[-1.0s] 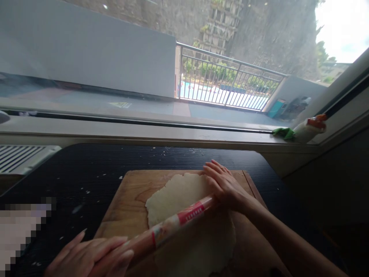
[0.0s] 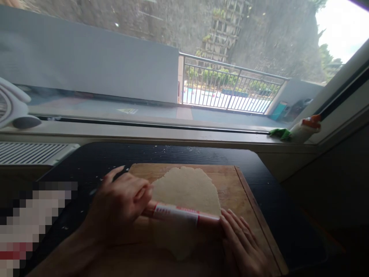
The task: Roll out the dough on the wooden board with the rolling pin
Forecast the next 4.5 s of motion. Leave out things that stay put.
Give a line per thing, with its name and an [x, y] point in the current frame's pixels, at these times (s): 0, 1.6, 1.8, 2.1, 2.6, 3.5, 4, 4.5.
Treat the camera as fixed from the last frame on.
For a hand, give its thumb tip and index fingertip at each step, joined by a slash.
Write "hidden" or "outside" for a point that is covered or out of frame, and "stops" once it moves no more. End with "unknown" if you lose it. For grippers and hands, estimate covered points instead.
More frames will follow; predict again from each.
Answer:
wooden rolling pin with red label: [178, 215] [186, 226] [199, 213] [196, 227] [197, 236] [156, 246] [154, 232] [150, 248]
left hand: [152, 190]/[149, 192] [202, 224]/[205, 209] [218, 217]/[218, 203] [207, 225]/[209, 210] unknown
right hand: [229, 242]/[223, 219] [234, 255]/[220, 236] [234, 251]/[219, 236] [234, 263]/[219, 243] [235, 258]/[219, 244] [215, 233]/[206, 219] [205, 219]/[205, 198] [206, 234]/[203, 215]

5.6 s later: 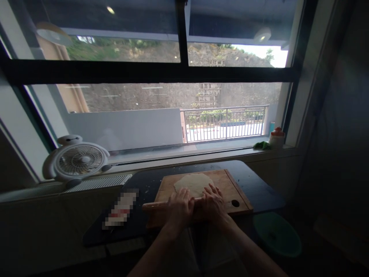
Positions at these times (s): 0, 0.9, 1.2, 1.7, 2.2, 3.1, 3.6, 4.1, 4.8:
wooden rolling pin with red label: [179, 204] [179, 206] [180, 196] [183, 201] [179, 194] [175, 197] [183, 195] [177, 200] [157, 210]
left hand: [193, 199]/[191, 191] [192, 199]/[192, 194] [191, 184]/[191, 187] [193, 195]/[192, 191] [182, 187]/[183, 185] [178, 186]/[178, 184] [186, 178]/[186, 177] [177, 190]/[173, 184] [151, 228]/[154, 213]
right hand: [205, 195]/[202, 194] [204, 196]/[201, 193] [203, 181]/[202, 183] [205, 193]/[203, 190] [189, 212]/[182, 199] [187, 208]/[185, 206] [193, 209]/[190, 202] [188, 211]/[185, 206] [166, 189]/[164, 189]

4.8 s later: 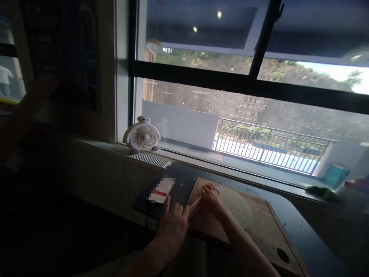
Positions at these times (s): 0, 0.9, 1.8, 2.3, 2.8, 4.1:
wooden rolling pin with red label: [194, 207] [198, 219] [205, 219] [233, 205] [237, 214] [240, 209]
left hand: [189, 223]/[192, 209] [189, 241]/[195, 219] [191, 231]/[202, 216] [222, 187]/[219, 190] [222, 201]/[220, 194] [223, 190]/[222, 189]
right hand: [205, 191]/[201, 190] [209, 200]/[208, 196] [223, 213]/[218, 203] [265, 225]/[258, 211] [267, 219]/[261, 220] [269, 219]/[265, 226]

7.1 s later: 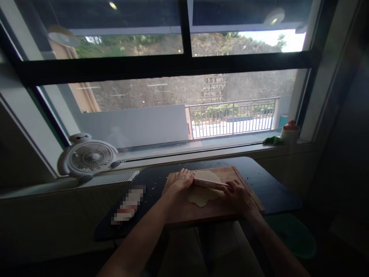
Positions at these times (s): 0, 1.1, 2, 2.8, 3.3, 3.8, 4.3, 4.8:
wooden rolling pin with red label: [208, 184] [205, 189] [206, 189] [210, 187] [209, 191] [210, 191] [210, 195] [208, 200]
left hand: [194, 175]/[191, 173] [184, 196]/[183, 185] [186, 179]/[188, 179] unknown
right hand: [226, 187]/[226, 185] [226, 186]/[227, 184] [230, 182]/[230, 182] [236, 181]/[235, 181] [238, 181]/[235, 180] [236, 187]/[233, 184] [235, 194]/[233, 194] [233, 195]/[234, 201]

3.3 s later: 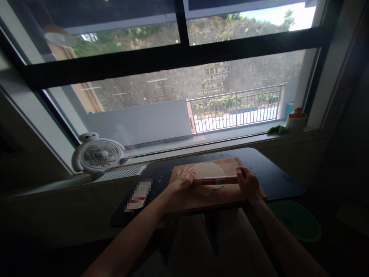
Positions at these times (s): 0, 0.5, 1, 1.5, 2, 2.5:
wooden rolling pin with red label: [212, 181] [213, 181] [213, 184] [212, 189] [214, 183] [215, 185]
left hand: [195, 174]/[195, 169] [198, 171]/[198, 167] [197, 171]/[197, 166] [191, 183]/[193, 177] [201, 170]/[199, 165] [202, 172]/[200, 167]
right hand: [240, 170]/[237, 169] [238, 176]/[235, 173] [237, 182]/[235, 182] [235, 184]/[236, 188] [231, 175]/[232, 180] [232, 182]/[232, 185]

